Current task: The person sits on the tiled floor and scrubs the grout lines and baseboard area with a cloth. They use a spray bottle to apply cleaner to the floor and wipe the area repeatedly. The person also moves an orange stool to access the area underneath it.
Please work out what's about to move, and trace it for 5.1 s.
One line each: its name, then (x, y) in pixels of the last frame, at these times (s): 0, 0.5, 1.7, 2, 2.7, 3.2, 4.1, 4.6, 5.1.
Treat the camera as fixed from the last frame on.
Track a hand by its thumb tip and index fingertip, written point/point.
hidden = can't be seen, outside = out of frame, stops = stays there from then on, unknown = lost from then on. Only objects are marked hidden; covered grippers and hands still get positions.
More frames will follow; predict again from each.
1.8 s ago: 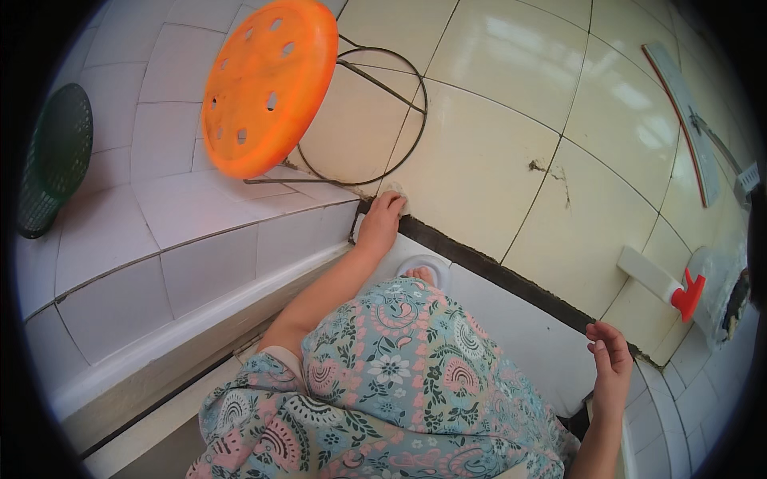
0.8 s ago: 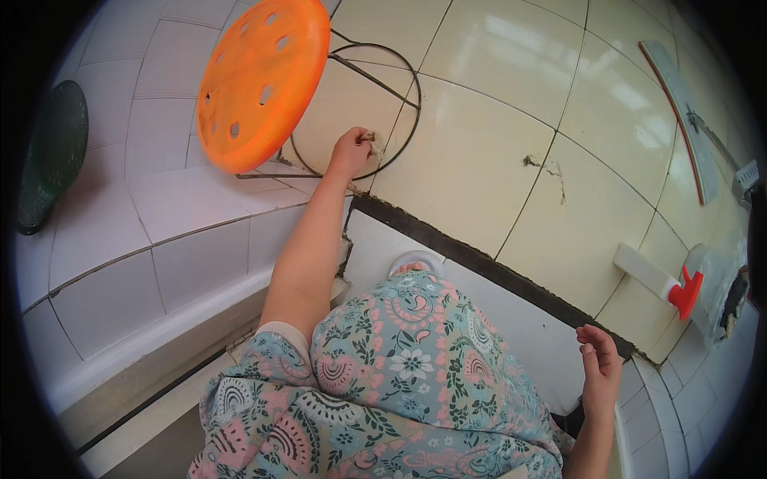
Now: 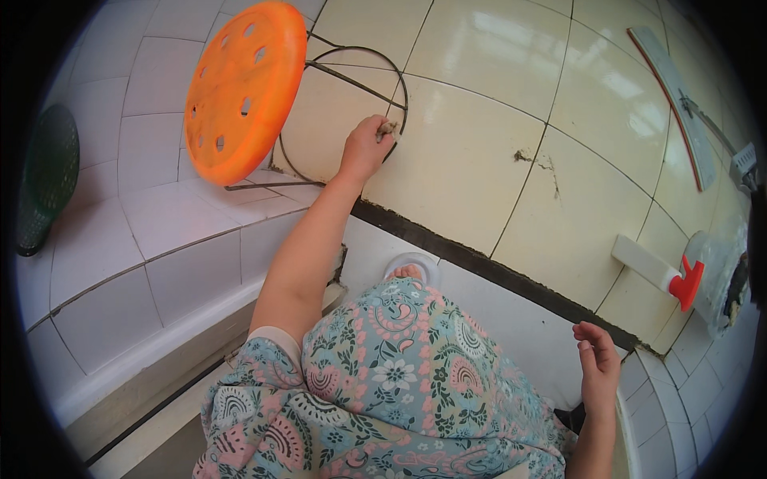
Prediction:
crumpled off-white wiping cloth: (387, 129) (412, 88) (424, 111) (406, 63) (466, 94) (483, 123) (522, 150) (555, 185) (553, 184)
left hand: (391, 135)/(391, 124) (415, 111)/(417, 94) (420, 136)/(427, 115) (418, 90)/(420, 67) (452, 124)/(474, 100) (466, 129)/(473, 117) (509, 149)/(520, 136) (536, 176)/(558, 173) (550, 171)/(547, 157)
right hand: (583, 344)/(582, 326) (580, 350)/(580, 333) (580, 365)/(579, 350) (581, 373)/(580, 358) (573, 360)/(572, 343) (595, 384)/(596, 365) (574, 353)/(571, 343) (550, 287)/(545, 279) (570, 287)/(565, 275)

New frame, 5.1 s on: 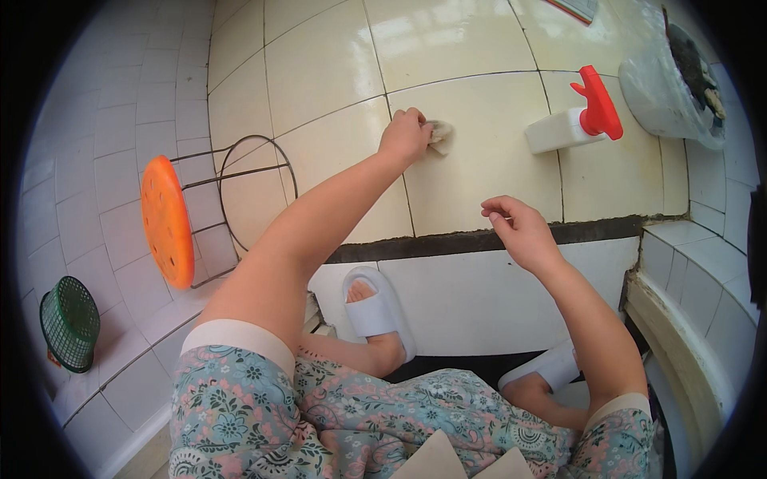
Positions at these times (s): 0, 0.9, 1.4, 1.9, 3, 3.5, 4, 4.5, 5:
crumpled off-white wiping cloth: (439, 135) (428, 156) (408, 138) (428, 170) (472, 199) (524, 196) (486, 222) (570, 191) (502, 279)
left hand: (426, 127)/(419, 118) (421, 157)/(426, 147) (398, 134)/(402, 129) (410, 174)/(428, 164) (463, 196)/(471, 189) (507, 193)/(522, 187) (483, 214)/(490, 213) (558, 188)/(569, 188) (490, 275)/(507, 273)
right hand: (495, 215)/(487, 207) (490, 216)/(481, 210) (493, 217)/(485, 211) (502, 211)/(494, 205) (550, 207)/(547, 201) (620, 288)/(615, 276) (626, 306)/(621, 293) (638, 297)/(634, 286) (626, 296)/(621, 286)

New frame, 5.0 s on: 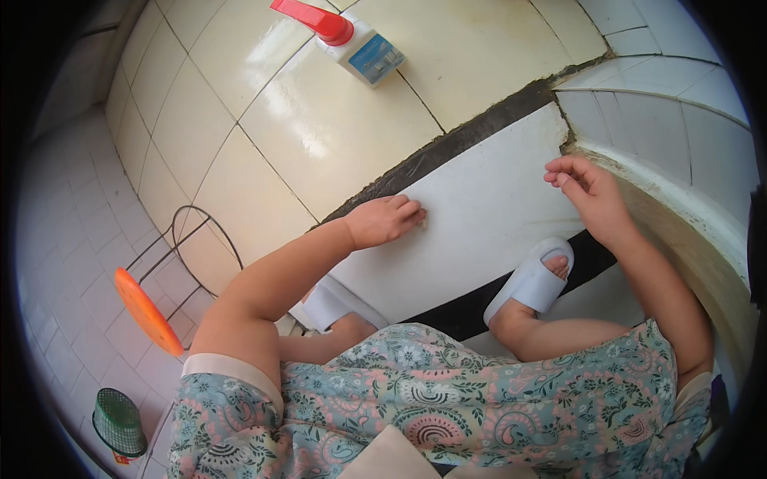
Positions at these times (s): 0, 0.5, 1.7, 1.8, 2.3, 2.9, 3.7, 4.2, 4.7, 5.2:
crumpled off-white wiping cloth: (421, 222) (493, 178) (593, 224) (591, 224) (592, 209) (524, 224) (552, 235) (569, 188) (557, 117) (518, 141)
left hand: (406, 223)/(423, 213) (491, 179)/(494, 178) (484, 220)/(489, 207) (486, 222)/(491, 211) (497, 208)/(501, 201) (493, 185)/(496, 181) (471, 184)/(475, 182) (458, 186)/(462, 182) (440, 201)/(444, 197) (448, 193)/(453, 191)
right hand: (561, 178)/(550, 169) (575, 203)/(565, 191) (595, 227)/(598, 224) (593, 228)/(596, 226) (591, 213)/(595, 210) (528, 232)/(530, 227) (548, 238)/(551, 237) (566, 191)/(568, 188) (554, 121)/(554, 121) (524, 154)/(522, 148)

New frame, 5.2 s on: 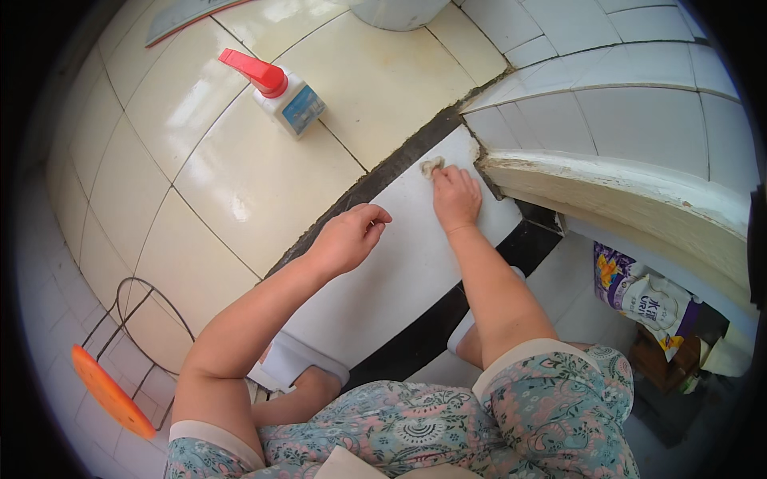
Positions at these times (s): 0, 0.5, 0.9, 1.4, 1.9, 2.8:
crumpled off-white wiping cloth: (433, 166) (446, 153) (368, 203) (404, 185) outside outside
left hand: (379, 226)/(382, 223) (375, 234)/(378, 229) (355, 210)/(357, 205) (326, 199)/(328, 194) (317, 195)/(318, 188) (306, 115)/(278, 91)
right hand: (441, 177)/(438, 173) (450, 170)/(449, 163) (377, 218)/(370, 209) (415, 194)/(407, 187) outside (366, 167)/(360, 139)

